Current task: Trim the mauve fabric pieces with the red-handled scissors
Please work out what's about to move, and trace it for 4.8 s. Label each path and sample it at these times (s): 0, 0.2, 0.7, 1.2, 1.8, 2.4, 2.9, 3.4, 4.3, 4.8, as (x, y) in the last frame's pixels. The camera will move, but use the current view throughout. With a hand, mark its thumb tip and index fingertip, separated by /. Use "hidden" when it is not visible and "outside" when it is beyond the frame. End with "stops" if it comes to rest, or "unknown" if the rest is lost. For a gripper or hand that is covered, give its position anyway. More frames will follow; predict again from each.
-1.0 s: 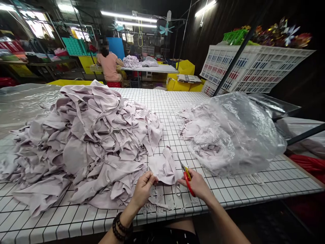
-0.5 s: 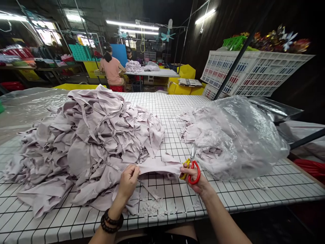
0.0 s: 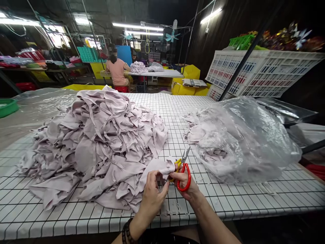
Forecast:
red and yellow handled scissors: (182, 170) (180, 169) (178, 168) (178, 170) (175, 173) (181, 189) (176, 190) (177, 192) (191, 185) (189, 147)
mauve fabric piece: (159, 169) (157, 169) (156, 169) (157, 170) (157, 171) (160, 172) (159, 172) (160, 172) (166, 175) (121, 78)
left hand: (167, 182)/(165, 173) (164, 180)/(161, 184) (161, 184)/(162, 182) (164, 180)/(163, 185) (160, 178)/(163, 184) (161, 176)/(164, 182) (163, 178)/(163, 186) (164, 180)/(164, 188) (158, 180)/(160, 171) (116, 80)/(108, 76)
right hand: (172, 174)/(175, 169) (169, 174)/(173, 169) (167, 171)/(171, 167) (167, 174)/(173, 170) (163, 177)/(169, 173) (173, 193)/(182, 188) (170, 194)/(178, 189) (171, 192)/(179, 192) (185, 185)/(194, 189) (188, 145)/(189, 147)

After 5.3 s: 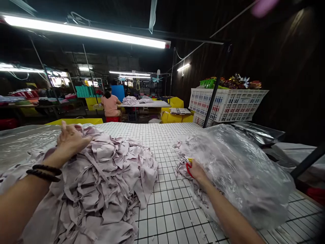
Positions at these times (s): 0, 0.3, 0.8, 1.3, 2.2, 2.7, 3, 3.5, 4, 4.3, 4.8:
red and yellow handled scissors: (188, 165) (188, 188) (198, 239) (197, 210) (184, 211) (165, 230) (195, 236) outside outside outside outside
mauve fabric piece: (183, 169) (171, 191) outside (162, 239) outside outside (146, 224) (152, 238) (148, 243) outside (145, 239)
mauve fabric piece: hidden hidden outside (180, 232) (174, 232) (178, 225) stops
left hand: (92, 134)/(75, 125) (134, 187)/(138, 172) (149, 233)/(151, 227) outside (134, 214)/(135, 217) (140, 209)/(141, 210) (155, 189)/(152, 194) outside outside outside outside
right hand: (186, 163)/(187, 163) (179, 191)/(182, 191) outside/(189, 237) (186, 213)/(193, 213) (173, 216)/(177, 210) (157, 231)/(161, 228) (180, 234)/(181, 234) outside outside outside outside

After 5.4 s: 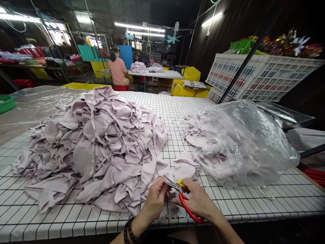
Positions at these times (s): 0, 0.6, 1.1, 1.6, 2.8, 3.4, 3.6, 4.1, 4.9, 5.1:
red and yellow handled scissors: (182, 195) (182, 196) (182, 196) (161, 178) (200, 175) (191, 168) (192, 171) (162, 180) (173, 175) (175, 175)
mauve fabric piece: (157, 174) (157, 175) (156, 175) (154, 183) (158, 178) (157, 178) (156, 177) (149, 183) (153, 181) (154, 180)
left hand: (169, 183)/(171, 190) (169, 184)/(171, 192) (169, 186)/(171, 193) (177, 210)/(179, 219) (176, 177)/(181, 180) (173, 178)/(177, 176) (162, 170)/(164, 171) (150, 187)/(156, 191) (162, 190)/(169, 190) (161, 190)/(166, 194)
right hand: (176, 200)/(185, 193) (174, 198)/(185, 195) (179, 196)/(189, 197) (162, 180)/(164, 179) (192, 173)/(196, 173) (189, 169)/(191, 169) (186, 169)/(187, 168) (158, 191)/(158, 183) (171, 176)/(170, 174) (169, 175)/(171, 173)

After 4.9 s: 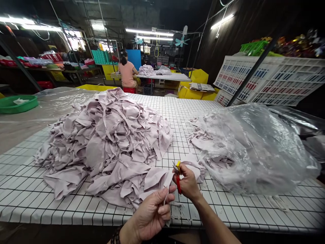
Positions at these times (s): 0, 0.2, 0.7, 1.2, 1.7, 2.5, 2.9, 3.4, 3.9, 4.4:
red and yellow handled scissors: (178, 176) (179, 175) (174, 189) (180, 197) (179, 197) (182, 200) (203, 170) (198, 159) (180, 147) (173, 153)
mauve fabric piece: (158, 180) (159, 178) (158, 179) (156, 178) (156, 179) (157, 180) (163, 182) (131, 84) hidden hidden
mauve fabric piece: (193, 169) (193, 169) (193, 169) (193, 169) (193, 169) (193, 169) (190, 171) (193, 172) (186, 167) (172, 165)
left hand: (167, 188)/(174, 189) (166, 187)/(171, 192) (160, 180)/(165, 184) (164, 183)/(166, 190) (164, 185)/(167, 191) (165, 184)/(168, 190) (156, 186)/(160, 176) (129, 92)/(120, 85) (182, 191)/(178, 183) (175, 183)/(173, 185)
right hand: (175, 176)/(175, 174) (174, 175)/(176, 173) (168, 187)/(172, 188) (175, 201)/(182, 196) (174, 200)/(182, 197) (175, 201)/(188, 205) (199, 169)/(199, 167) (194, 161)/(196, 161) (178, 149)/(178, 147) (173, 156)/(172, 154)

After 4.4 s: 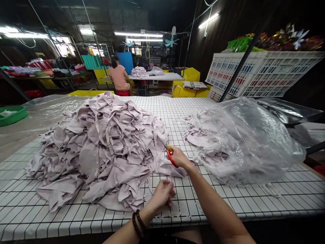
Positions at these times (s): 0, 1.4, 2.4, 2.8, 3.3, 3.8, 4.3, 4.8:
red and yellow handled scissors: (169, 152) (193, 189) (189, 191) (190, 192) (192, 161) (187, 167) (193, 203) (177, 183)
mauve fabric piece: (167, 165) (175, 165) (175, 166) (175, 166) (169, 171) (159, 178) (155, 178) (150, 177)
left hand: (172, 182)/(171, 184) (175, 177)/(177, 181) (176, 180)/(178, 185) (176, 181)/(178, 186) (150, 173)/(152, 178) (158, 188)/(161, 193) (173, 181)/(178, 185) (166, 185)/(170, 189)
right hand: (168, 156)/(168, 154) (189, 191)/(193, 189) (185, 190)/(193, 193) (186, 190)/(194, 196) (193, 164)/(192, 159) (187, 170)/(186, 169) (185, 203)/(188, 203) (170, 182)/(170, 177)

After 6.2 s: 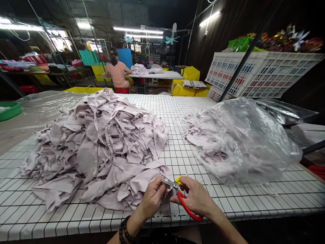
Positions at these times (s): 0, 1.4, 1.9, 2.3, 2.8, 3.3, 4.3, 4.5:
red and yellow handled scissors: (180, 192) (200, 173) (207, 153) (235, 160) (246, 155) (223, 163) (173, 150) (180, 162)
mauve fabric piece: (150, 177) (128, 110) (120, 99) hidden hidden hidden hidden hidden
mauve fabric piece: hidden hidden hidden (203, 141) (205, 144) (180, 161) (171, 178) (168, 184)
left hand: (167, 183)/(169, 190) (126, 115)/(119, 111) (126, 89)/(120, 86) (204, 137)/(200, 136) (209, 150)/(201, 146) (174, 168)/(173, 163) (164, 183)/(165, 177) (164, 163)/(166, 165)
right hand: (176, 196)/(183, 192) (203, 175)/(201, 173) (211, 154)/(211, 152) (228, 157)/(230, 158) (244, 155)/(244, 156) (224, 165)/(225, 159) (168, 152)/(169, 151) (174, 161)/(174, 159)

